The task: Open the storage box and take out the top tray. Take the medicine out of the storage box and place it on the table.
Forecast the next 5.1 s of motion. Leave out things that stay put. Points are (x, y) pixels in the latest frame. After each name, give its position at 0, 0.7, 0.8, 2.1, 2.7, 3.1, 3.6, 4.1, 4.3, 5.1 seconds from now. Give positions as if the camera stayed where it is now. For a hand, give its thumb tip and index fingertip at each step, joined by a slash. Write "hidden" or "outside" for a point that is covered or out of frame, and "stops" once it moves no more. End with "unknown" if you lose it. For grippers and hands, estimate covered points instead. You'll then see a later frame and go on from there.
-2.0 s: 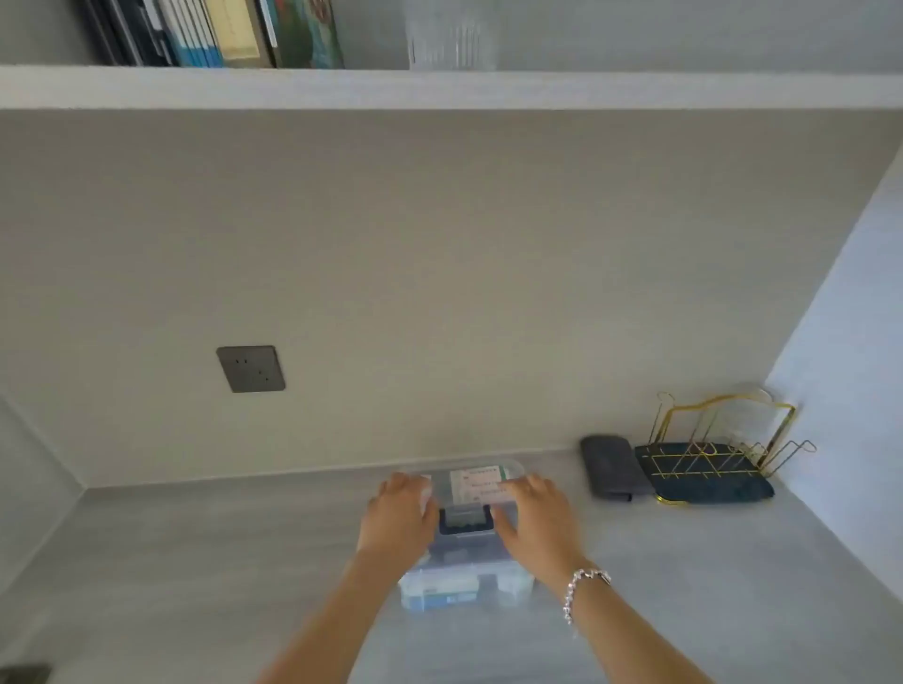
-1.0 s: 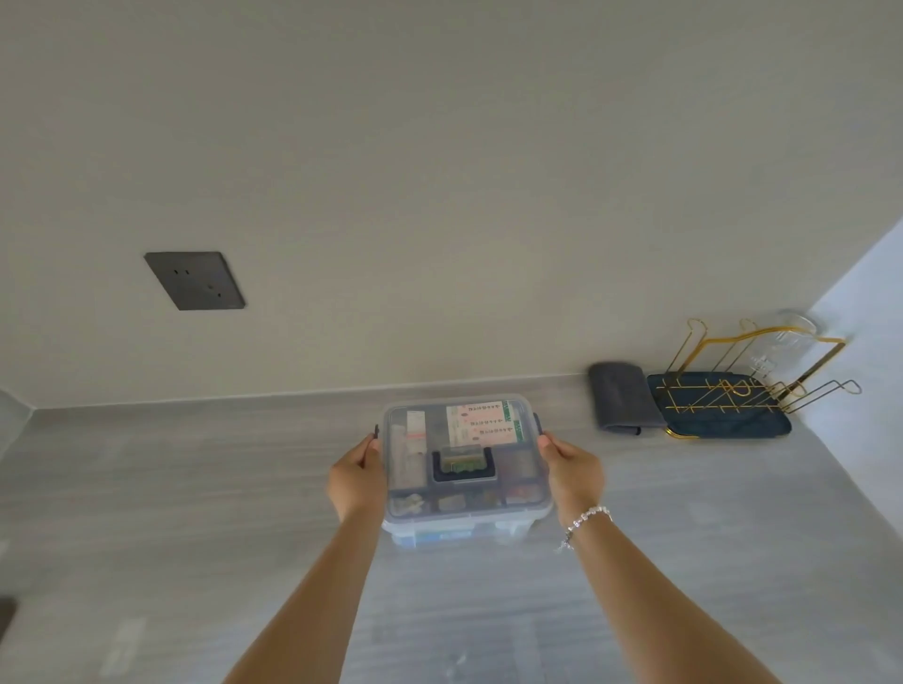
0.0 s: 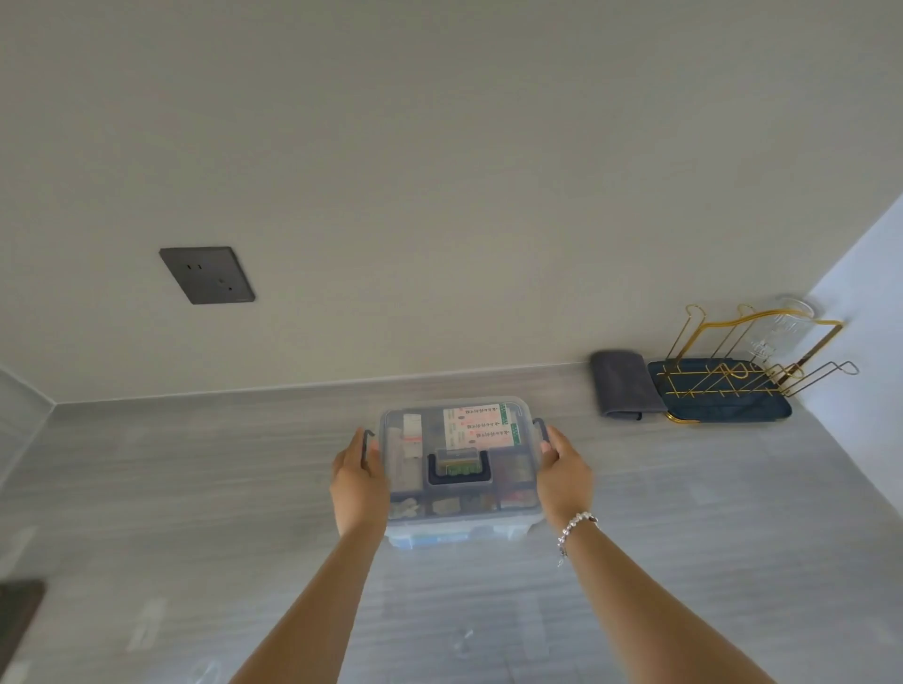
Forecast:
clear plastic lid with blue handle: (459, 460) (470, 443) (495, 447) (655, 493) (669, 475) stops
blue compartment tray with small medicines: (459, 465) (459, 465) (459, 465) (459, 465) (459, 465) (459, 465) (459, 465) (459, 465) (454, 459) (623, 500)
left hand: (368, 443)/(361, 430) (393, 417)/(381, 404) (412, 416)/(407, 433) (605, 510)/(580, 516) (578, 455)/(583, 449) (457, 454)/(452, 443) (390, 453)/(392, 452) (384, 446)/(387, 453) (382, 445)/(384, 449) (536, 461)/(528, 452)
right hand: (551, 440)/(546, 426) (545, 430)/(556, 416) (571, 427)/(581, 423) (719, 517)/(725, 496) (641, 462)/(636, 446) (519, 462)/(522, 442) (522, 454)/(527, 452) (526, 450)/(523, 459) (527, 444)/(528, 445) (710, 478)/(698, 474)

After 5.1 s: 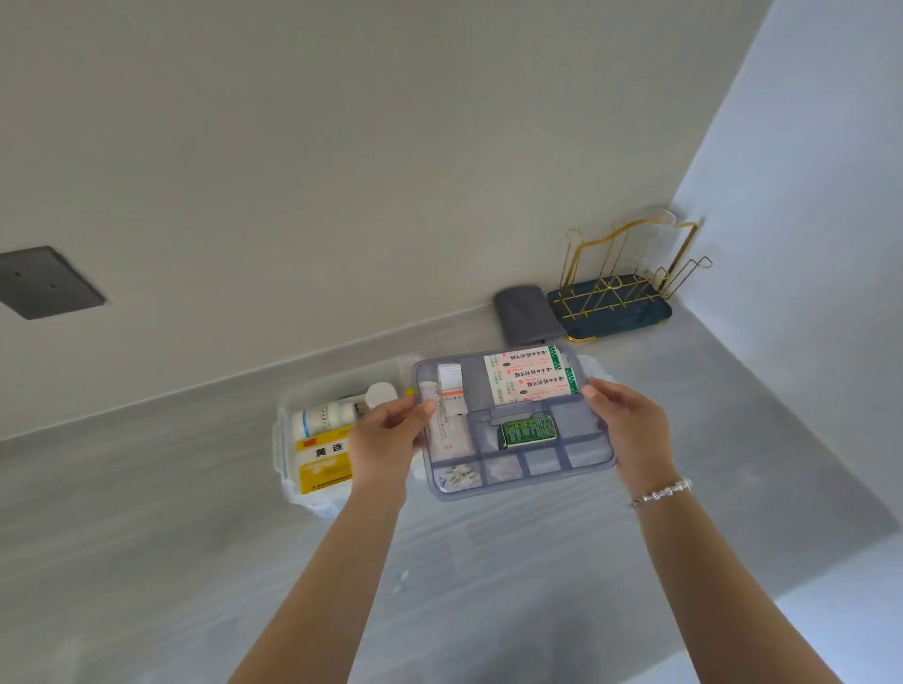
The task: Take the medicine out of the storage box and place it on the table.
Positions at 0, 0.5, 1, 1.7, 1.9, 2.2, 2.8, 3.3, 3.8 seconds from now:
blue compartment tray with small medicines: (512, 419) (629, 503) (599, 512) (592, 485) stops
yellow medicine box: (333, 458) (333, 458) (333, 458) (333, 458) (333, 458) (333, 458) (365, 453) (370, 449) (442, 440)
left hand: (429, 402)/(421, 396) (555, 488)/(549, 491) (533, 501)/(529, 508) (524, 474)/(519, 483) (520, 446)/(513, 456) (466, 428)/(475, 434) (335, 439)/(336, 428) (326, 423)/(331, 413) (383, 427)/(379, 411)
right hand: (588, 382)/(581, 382) (688, 470)/(683, 466) (648, 477)/(647, 478) (642, 442)/(639, 441) (627, 427)/(624, 421) (550, 413)/(544, 404) (382, 436)/(387, 427) (377, 420)/(386, 407) (465, 414)/(463, 400)

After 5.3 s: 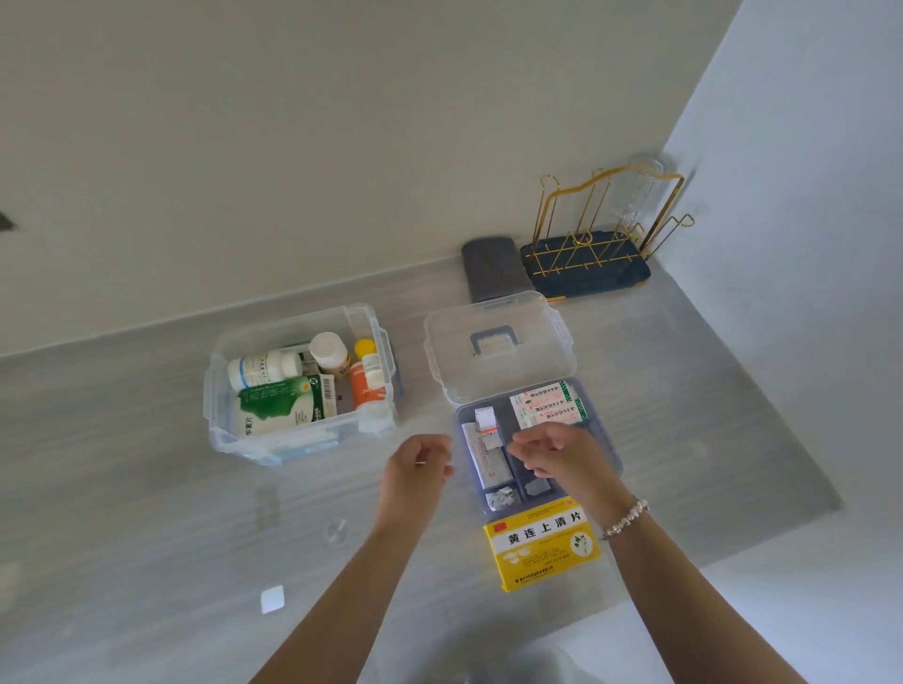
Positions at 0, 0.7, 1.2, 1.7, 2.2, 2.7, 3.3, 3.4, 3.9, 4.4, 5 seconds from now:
green and white medicine box: (286, 402) (286, 402) (287, 402) (287, 399) (300, 367) (397, 390) (535, 507) (540, 522) (542, 537) stops
left hand: (438, 444)/(451, 442) (273, 378)/(285, 373) (267, 379)/(273, 370) (250, 381)/(264, 370) (253, 365)/(246, 350) (357, 387)/(363, 361) (496, 503)/(521, 493) (505, 515)/(509, 499) (512, 532)/(496, 524) (470, 466)/(480, 464) (286, 401)/(301, 394)
right hand: (509, 446)/(514, 439) (322, 384)/(331, 373) (301, 391)/(312, 390) (303, 382)/(312, 387) (339, 339)/(338, 345) (438, 359)/(417, 374) (563, 476)/(558, 492) (564, 495)/(564, 506) (563, 509)/(575, 517) (537, 464)/(538, 460) (339, 401)/(340, 393)

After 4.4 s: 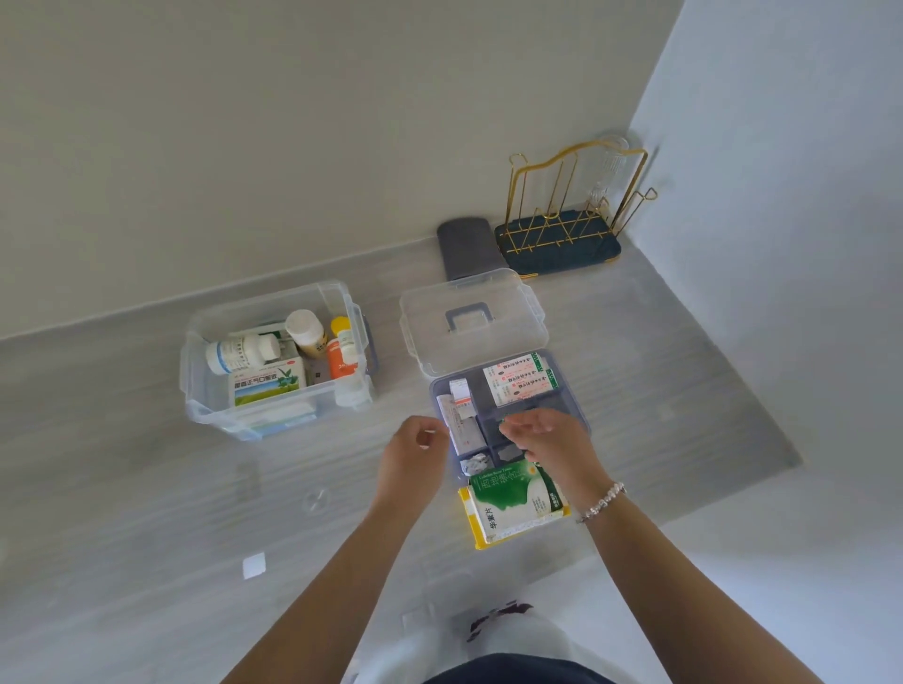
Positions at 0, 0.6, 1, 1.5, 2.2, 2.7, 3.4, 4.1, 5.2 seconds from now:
white pill bottle with blue-striped label: (241, 353) (241, 353) (241, 353) (255, 350) (213, 329) (205, 349) (287, 372) (428, 451) (435, 464)
medicine box with green landscape picture: (267, 382) (267, 382) (267, 382) (267, 382) (253, 386) (246, 382) (371, 363) (524, 480) (520, 480)
left hand: (438, 427)/(448, 425) (256, 369)/(272, 363) (244, 343)/(248, 331) (262, 353)/(266, 330) (213, 304)/(202, 298) (201, 321)/(192, 317) (276, 338)/(292, 326) (438, 436)/(423, 421) (485, 468)/(483, 454)
right hand: (502, 424)/(505, 421) (308, 368)/(310, 360) (274, 356)/(283, 369) (280, 369)/(292, 374) (279, 373)/(283, 372) (271, 363)/(278, 359) (405, 336)/(400, 335) (542, 450)/(540, 449) (535, 453)/(534, 438)

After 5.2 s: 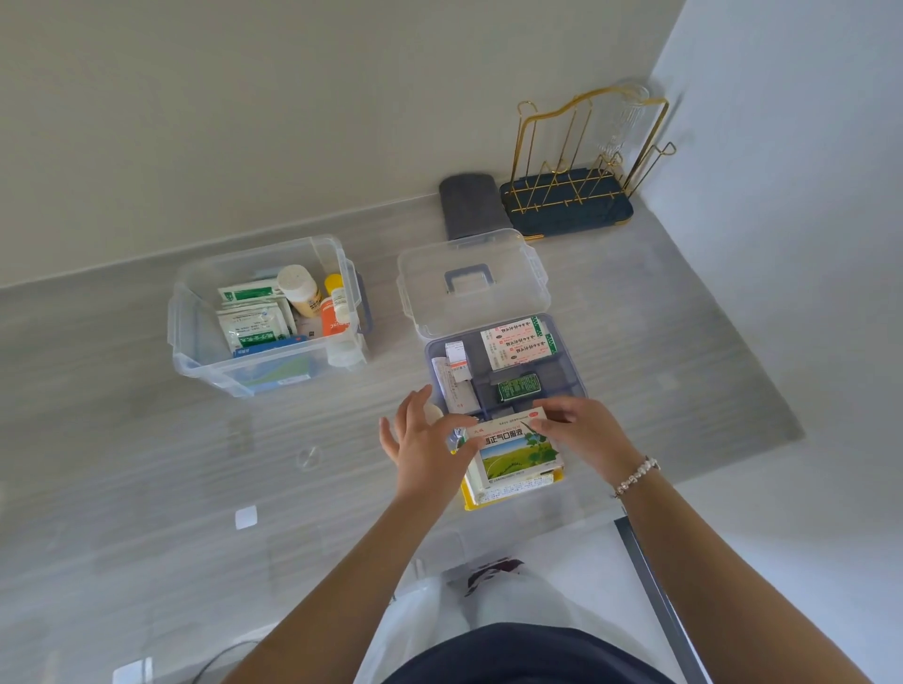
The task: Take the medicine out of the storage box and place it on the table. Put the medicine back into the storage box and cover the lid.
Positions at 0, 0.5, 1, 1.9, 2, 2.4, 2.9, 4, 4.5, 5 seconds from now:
blue and green medicine box: (269, 350) (269, 350) (269, 350) (260, 353) (258, 353) (249, 310) (236, 411) (286, 483) stops
left hand: (479, 432)/(477, 418) (391, 346)/(404, 338) (251, 309)/(268, 305) (246, 320)/(270, 322) (243, 318)/(270, 316) (228, 292)/(237, 278) (214, 396)/(204, 384) (268, 454)/(268, 446) (404, 435)/(406, 436) (486, 441)/(488, 431)
right hand: (531, 419)/(531, 404) (454, 348)/(455, 333) (292, 298)/(295, 291) (272, 333)/(288, 341) (275, 329)/(294, 337) (282, 290)/(291, 292) (270, 384)/(274, 379) (301, 443)/(301, 438) (442, 421)/(435, 409) (525, 430)/(533, 435)

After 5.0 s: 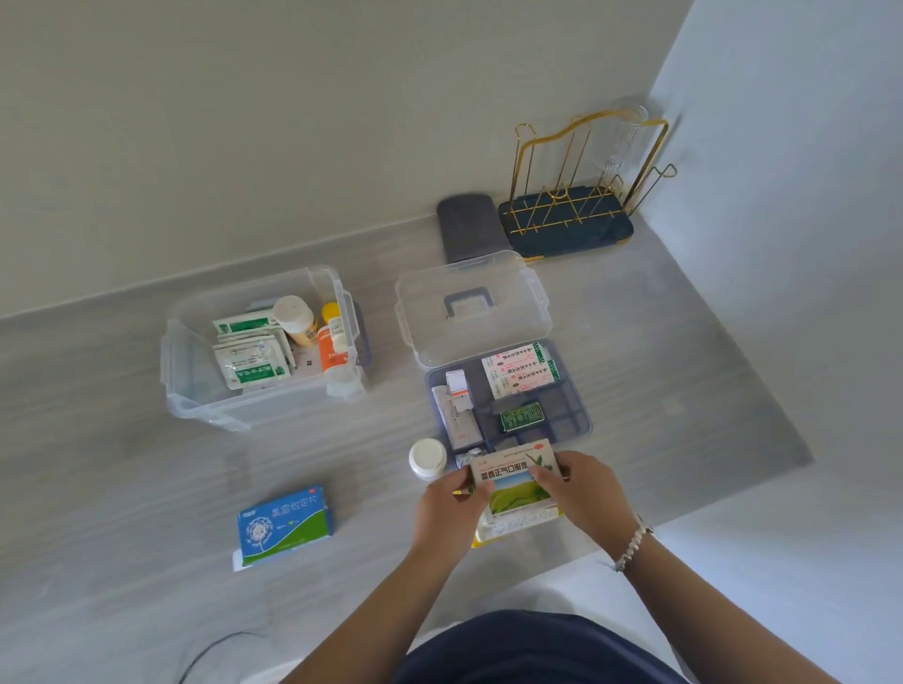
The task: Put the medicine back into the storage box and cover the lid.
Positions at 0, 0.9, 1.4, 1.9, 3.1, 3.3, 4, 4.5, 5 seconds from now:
white pill bottle with blue-striped label: (429, 460) (429, 460) (424, 460) (351, 373) (314, 342) (319, 343) (331, 344) (292, 345) (271, 346)
medicine box with green landscape picture: (516, 479) (428, 427) (309, 429) (222, 352) (265, 379) (268, 381) (268, 386) (251, 385) (251, 385)
left hand: (489, 479)/(491, 466) (395, 441)/(381, 416) (276, 442)/(264, 419) (193, 362)/(175, 331) (260, 358)/(259, 357) (261, 368)/(264, 358) (302, 366)/(304, 355) (251, 321)/(267, 319) (240, 340)/(251, 323)
right hand: (529, 464)/(538, 468) (492, 424)/(477, 423) (409, 467)/(415, 441) (329, 341)/(326, 328) (289, 313)/(298, 294) (291, 321)/(301, 302) (309, 322)/(319, 303) (285, 320)/(298, 310) (273, 333)/(278, 344)

